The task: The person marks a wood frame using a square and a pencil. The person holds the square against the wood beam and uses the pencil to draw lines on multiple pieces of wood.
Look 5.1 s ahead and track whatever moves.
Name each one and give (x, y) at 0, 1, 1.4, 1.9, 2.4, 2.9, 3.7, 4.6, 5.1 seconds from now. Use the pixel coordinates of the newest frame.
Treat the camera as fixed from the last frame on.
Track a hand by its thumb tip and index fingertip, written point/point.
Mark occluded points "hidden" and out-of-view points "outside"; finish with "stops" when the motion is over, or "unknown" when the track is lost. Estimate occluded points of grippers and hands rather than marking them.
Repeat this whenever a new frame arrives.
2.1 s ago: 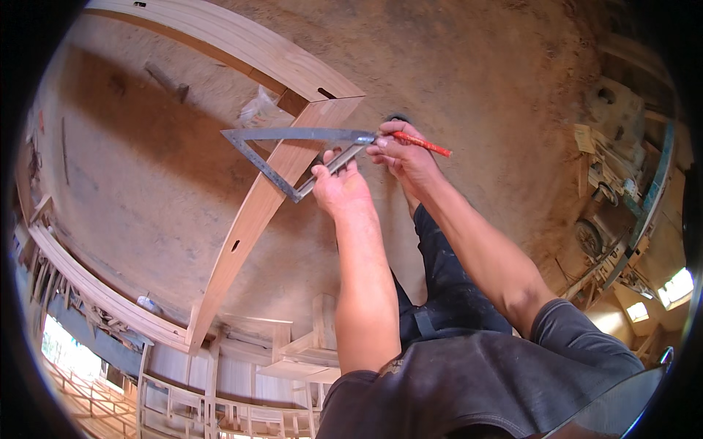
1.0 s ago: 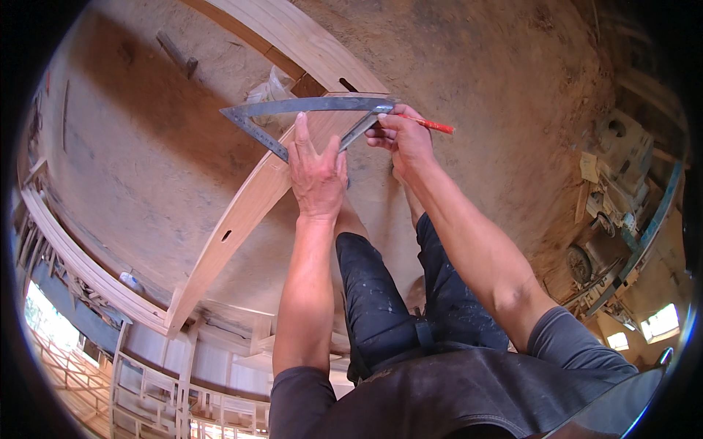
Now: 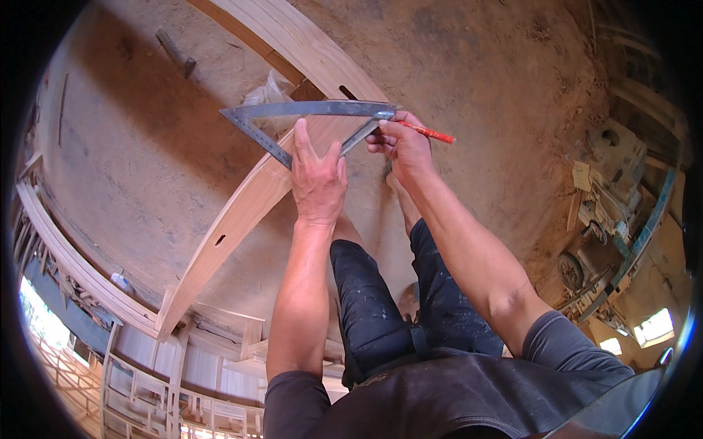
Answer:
metal triangle square: (308, 128) (314, 144) (305, 174) (282, 183) (302, 176) (306, 174) (305, 175) (320, 151) (321, 148)
red pencil: (425, 132) (424, 174) (399, 231) (467, 184) (399, 114) (395, 121) (407, 116) (444, 141) (414, 162)
left hand: (340, 160)/(336, 144) (332, 203)/(323, 197) (307, 202)/(301, 194) (252, 194)/(254, 177) (298, 163)/(279, 146) (296, 156)/(282, 143) (296, 153)/(280, 146) (300, 135)/(288, 122) (300, 133)/(290, 119)
right hand: (381, 122)/(386, 120) (382, 166)/(387, 160) (363, 233)/(365, 226) (438, 177)/(439, 171) (373, 108)/(380, 82) (379, 109)/(383, 84) (376, 107)/(385, 84) (412, 122)/(419, 112) (383, 141)/(381, 129)

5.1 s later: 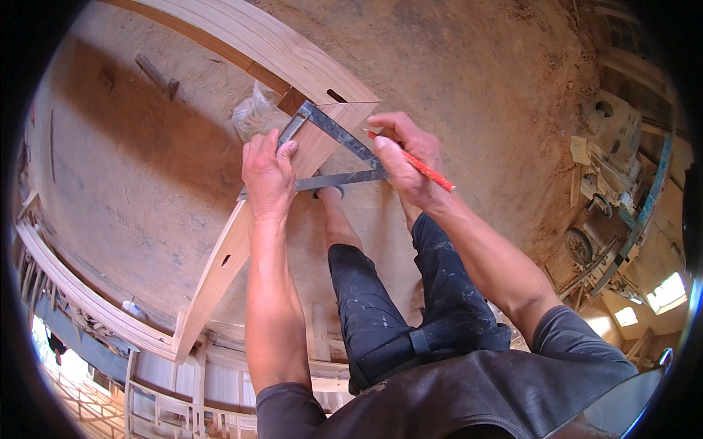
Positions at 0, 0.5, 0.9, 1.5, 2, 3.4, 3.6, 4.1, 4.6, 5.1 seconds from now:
metal triangle square: (315, 157) (313, 157) (313, 156) (312, 157) (311, 156) (288, 174) (309, 153) (299, 143) stops
red pencil: (413, 161) (382, 144) (367, 138) (361, 131) (361, 135) (398, 189) (399, 146) (391, 130) (396, 137) (398, 137)
left hand: (292, 144)/(279, 131) (290, 144)/(279, 132) (290, 145)/(280, 132) (290, 144)/(280, 132) (290, 142)/(280, 131) (299, 191)/(309, 182) (333, 164)/(348, 158) (333, 174)/(320, 153) (339, 171)/(329, 152) (340, 169)/(332, 151)
right hand: (378, 143)/(375, 131) (351, 141)/(349, 124) (347, 139)/(340, 118) (344, 133)/(333, 112) (343, 133)/(337, 117) (373, 173)/(370, 185) (376, 139)/(374, 149) (366, 123)/(366, 132) (374, 119)/(369, 126) (375, 120)/(372, 129)

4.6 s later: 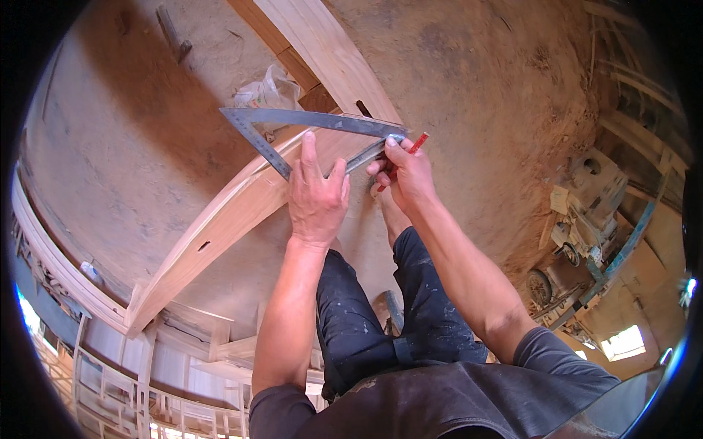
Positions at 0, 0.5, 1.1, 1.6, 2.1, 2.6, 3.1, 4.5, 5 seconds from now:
red pencil: (404, 160) (406, 160) (404, 157) (398, 90) (386, 70) (398, 73) (419, 87) (394, 126) (390, 123)
right hand: (388, 137)/(382, 144) (389, 138)/(383, 147) (386, 138)/(380, 150) (382, 98)/(390, 100) (357, 89)/(372, 93) (367, 83)/(384, 95) (394, 88)/(394, 88) (372, 130)/(376, 123) (370, 128)/(375, 121)

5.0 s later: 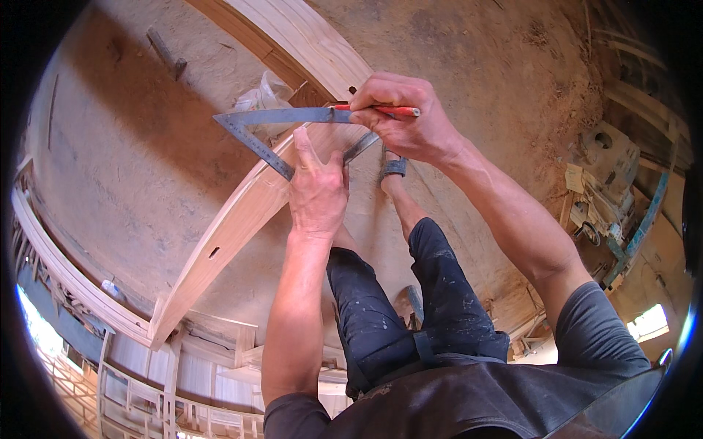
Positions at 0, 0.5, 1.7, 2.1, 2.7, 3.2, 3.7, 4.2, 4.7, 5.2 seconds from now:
metal triangle square: (304, 137) (303, 139) (304, 141) (307, 141) (272, 174) (272, 175) (272, 175) (274, 176) (282, 238) (312, 286)
red pencil: (377, 110) (375, 102) (388, 111) (454, 138) (407, 137) (404, 144) (406, 146) (447, 165) (413, 87) hidden
left hand: (339, 168)/(338, 150) (340, 170)/(338, 152) (339, 172)/(336, 152) (338, 173)/(335, 154) (297, 203)/(295, 191) (300, 203)/(296, 190) (301, 202)/(296, 189) (302, 202)/(298, 191) (316, 257)/(309, 253) (319, 308)/(316, 306)
right hand: (358, 117)/(361, 109) (359, 111)/(361, 105) (378, 115)/(379, 113) (433, 133)/(437, 131) (390, 136)/(398, 134) (392, 142)/(396, 140) (397, 143)/(399, 143) (433, 159)/(434, 158) (398, 90)/(390, 80) (419, 79)/(416, 77)

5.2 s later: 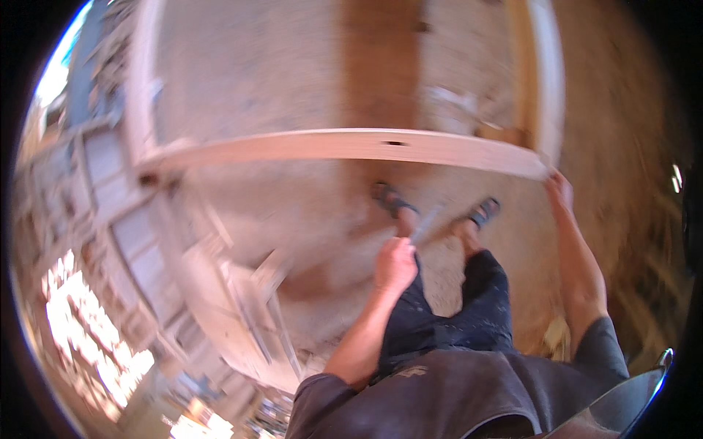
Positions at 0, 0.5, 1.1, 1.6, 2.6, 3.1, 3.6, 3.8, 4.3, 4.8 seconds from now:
metal triangle square: (423, 228) (242, 239) (186, 210) (170, 170) (163, 151) stops
left hand: (410, 248)/(408, 245) (240, 254)/(246, 255) (187, 227)/(187, 226) (170, 185)/(169, 183) (162, 160)/(168, 162) (161, 163)/(166, 165) stops
right hand: (548, 179)/(546, 177) (481, 185)/(478, 182) (335, 117)/(342, 120) (222, 128)/(230, 126) (136, 149)/(140, 147) (151, 126)/(156, 127) (156, 137)/(162, 138) stops

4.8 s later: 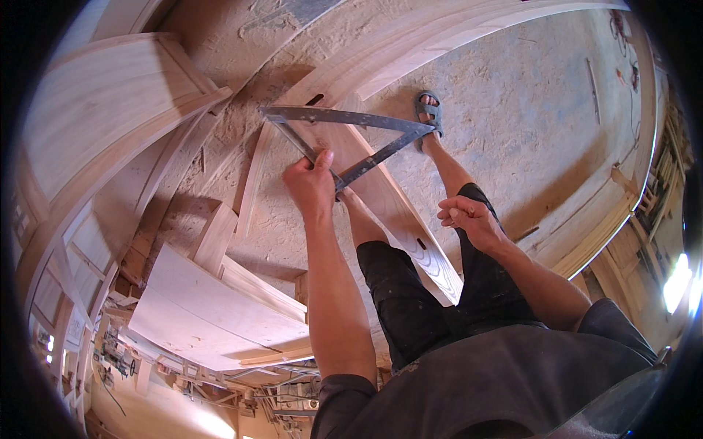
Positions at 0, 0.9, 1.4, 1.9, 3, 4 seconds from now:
red pencil: hidden (446, 203) (437, 189) (349, 128) (312, 113) (379, 123)
right hand: (451, 210)/(440, 208) (445, 180)/(424, 191) (424, 186)/(419, 193) (345, 131)/(336, 120) (318, 122)/(300, 108) (386, 132)/(382, 123)

